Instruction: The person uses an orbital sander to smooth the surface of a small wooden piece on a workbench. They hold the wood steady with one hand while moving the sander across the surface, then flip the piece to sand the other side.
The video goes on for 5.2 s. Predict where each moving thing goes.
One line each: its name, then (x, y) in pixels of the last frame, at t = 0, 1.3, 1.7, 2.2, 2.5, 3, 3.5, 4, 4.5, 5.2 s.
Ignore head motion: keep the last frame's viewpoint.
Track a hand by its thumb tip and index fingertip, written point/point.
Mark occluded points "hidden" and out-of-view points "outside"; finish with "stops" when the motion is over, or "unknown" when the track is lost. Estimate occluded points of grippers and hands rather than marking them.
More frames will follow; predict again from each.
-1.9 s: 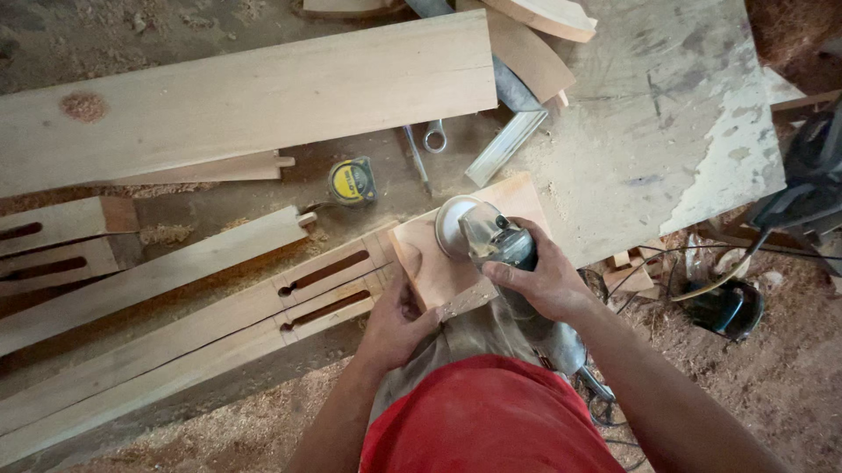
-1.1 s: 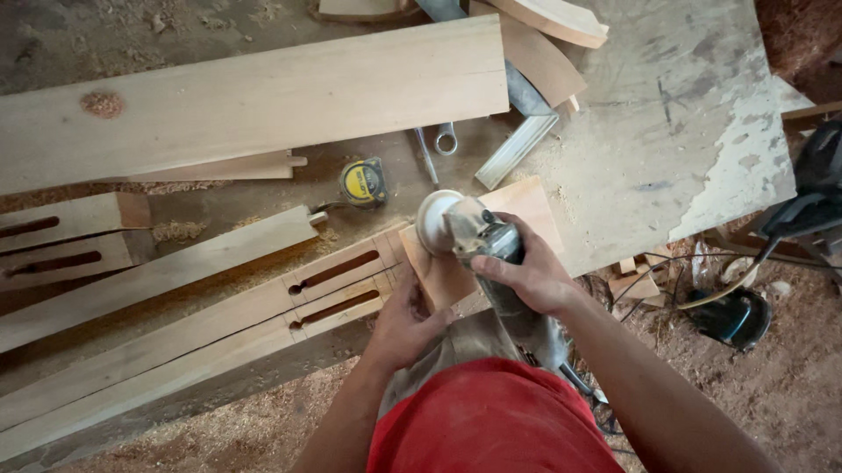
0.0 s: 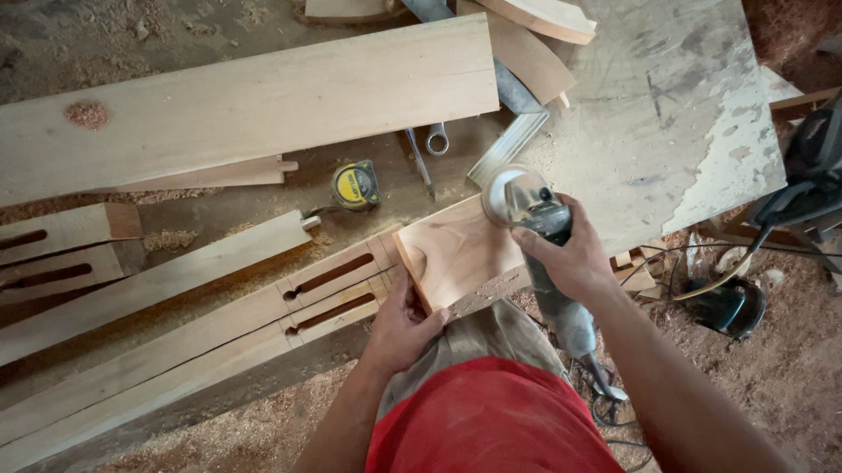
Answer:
grey angle grinder with sanding disc: (543, 243) (548, 257) (509, 271) (515, 274) (538, 266) (526, 276) (514, 290) (555, 272) (516, 291) (539, 290)
left hand: (446, 314)/(419, 259) (439, 300)/(419, 259) (384, 276)/(412, 268) (397, 274)/(421, 278) (427, 296)/(416, 267) (384, 265)/(415, 266) (379, 267)/(418, 267) (426, 290)/(419, 262) (370, 260)/(415, 257) (418, 286)/(414, 259)
right hand: (515, 236)/(558, 196) (522, 250)/(565, 212) (480, 284)/(507, 232) (488, 286)/(515, 235) (510, 270)/(544, 225) (498, 285)/(530, 238) (487, 306)/(515, 251) (523, 277)/(559, 231) (490, 306)/(520, 252) (510, 303)/(543, 249)

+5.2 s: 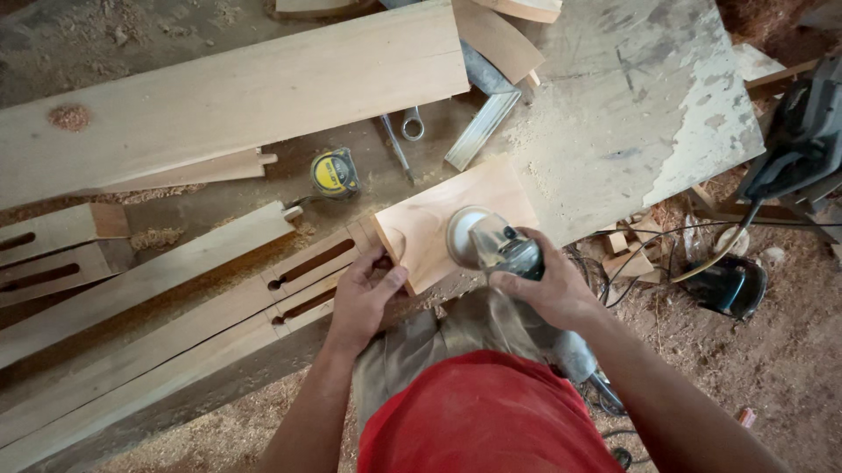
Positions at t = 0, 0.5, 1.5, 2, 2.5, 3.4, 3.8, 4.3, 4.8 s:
grey angle grinder with sanding disc: (521, 268) (518, 275) (510, 281) (547, 267) (493, 292) (525, 282) (568, 262) (617, 292) (659, 308)
left hand: (401, 270)/(399, 246) (360, 249)/(396, 244) (373, 253)/(398, 249) (397, 262)/(399, 248) (363, 246)/(396, 244) (404, 268)/(397, 248) (407, 266)/(394, 241) (467, 302)/(439, 232) (526, 252)/(550, 208)
right hand: (491, 281)/(524, 229) (490, 286)/(522, 238) (478, 295)/(509, 239) (517, 271)/(556, 227) (466, 314)/(488, 252) (494, 297)/(523, 242) (546, 267)/(583, 222) (602, 281)/(641, 254) (652, 295)/(668, 277)

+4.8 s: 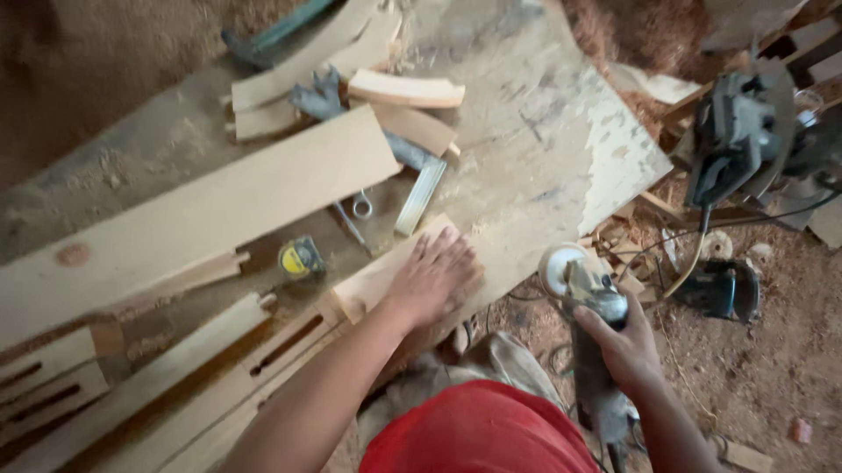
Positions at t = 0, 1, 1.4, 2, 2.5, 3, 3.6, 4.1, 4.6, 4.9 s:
grey angle grinder with sanding disc: (596, 322) (597, 320) (512, 321) (470, 330) (450, 327) (451, 317) (415, 345) (424, 342) (451, 323) (458, 312)
small curved wooden block: (408, 276) (396, 302) (386, 306) (372, 297) (377, 290) stops
left hand: (466, 294)/(476, 250) (345, 296)/(330, 299) (377, 386)/(303, 322) (361, 373)/(296, 288) (364, 369)/(301, 283) (371, 358)/(309, 288) (366, 363)/(308, 286) (366, 364)/(310, 289) (368, 348)/(311, 286) (369, 353)/(311, 289)
right hand: (581, 311)/(600, 290) (587, 306)/(595, 288) (492, 322)/(513, 280) (450, 335)/(470, 286) (428, 336)/(446, 289) (424, 327)/(455, 280) (391, 359)/(414, 306) (399, 364)/(424, 307) (421, 338)/(451, 285) (427, 323)/(466, 278)

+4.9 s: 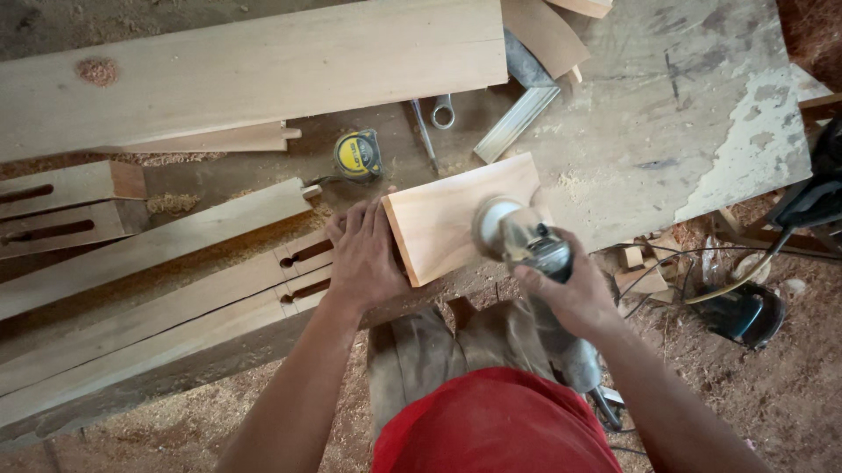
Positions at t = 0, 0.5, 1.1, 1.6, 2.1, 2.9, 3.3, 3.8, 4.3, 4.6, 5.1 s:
grey angle grinder with sanding disc: (546, 268) (503, 298) (516, 293) (535, 286) (521, 284) (527, 279) (551, 268) (490, 276) (522, 269) (553, 258) (496, 276)
right hand: (515, 270)/(558, 233) (482, 312)/(505, 258) (490, 304)/(513, 251) (507, 293)/(546, 244) (492, 291)/(524, 244) (498, 292)/(528, 240) (520, 268)/(563, 229) (470, 284)/(489, 235) (494, 275)/(518, 226) (523, 257)/(564, 218) (473, 285)/(496, 236)

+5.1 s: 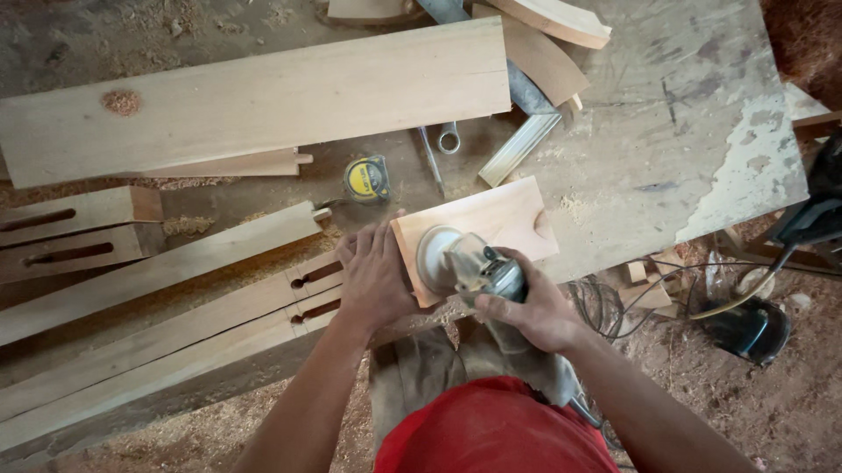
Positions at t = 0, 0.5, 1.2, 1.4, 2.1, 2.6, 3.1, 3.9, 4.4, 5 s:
grey angle grinder with sanding disc: (499, 294) (518, 288) (505, 283) (488, 286) (539, 267) (500, 276) (516, 269) (498, 277) (516, 270) (504, 278)
right hand: (477, 305)/(498, 254) (490, 297)/(517, 249) (477, 288)/(504, 243) (470, 297)/(489, 246) (513, 267)/(551, 231) (475, 280)/(498, 237) (488, 270)/(522, 231) (475, 278)/(494, 235) (488, 273)/(511, 232) (477, 284)/(505, 239)

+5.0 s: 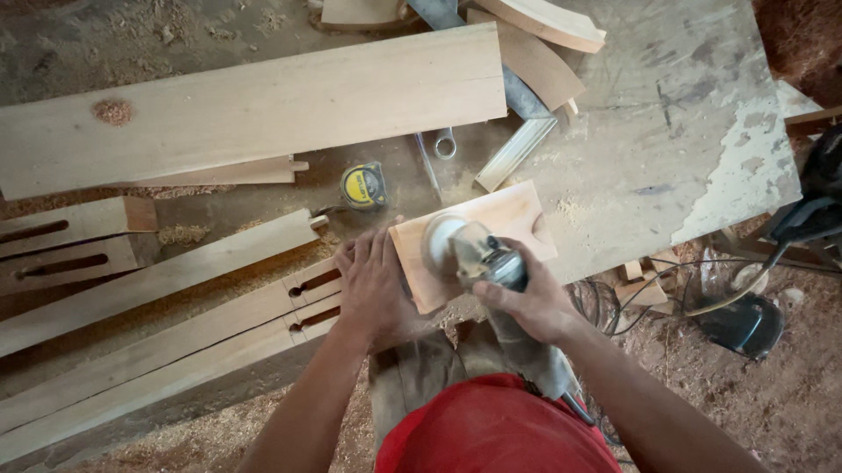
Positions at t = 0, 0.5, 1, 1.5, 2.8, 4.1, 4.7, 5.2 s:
grey angle grinder with sanding disc: (501, 282) (528, 278) (513, 289) (522, 284) (491, 278) (547, 295) (513, 314) (560, 289)
small curved wooden block: (472, 246) (471, 244) (472, 243) (469, 242) (457, 237) (492, 240) stops
left hand: (447, 313)/(393, 218) (444, 312)/(395, 220) (443, 305)/(399, 221) (442, 306)/(396, 222) (535, 288)/(507, 193) (463, 306)/(421, 223) (455, 305)/(421, 218) (456, 303)/(414, 221)
right hand: (475, 290)/(502, 243) (497, 285)/(529, 234) (486, 294)/(513, 247) (495, 292)/(517, 244) (482, 303)/(504, 262) (520, 305)/(548, 258) (491, 330)/(507, 271) (535, 295)/(571, 251)

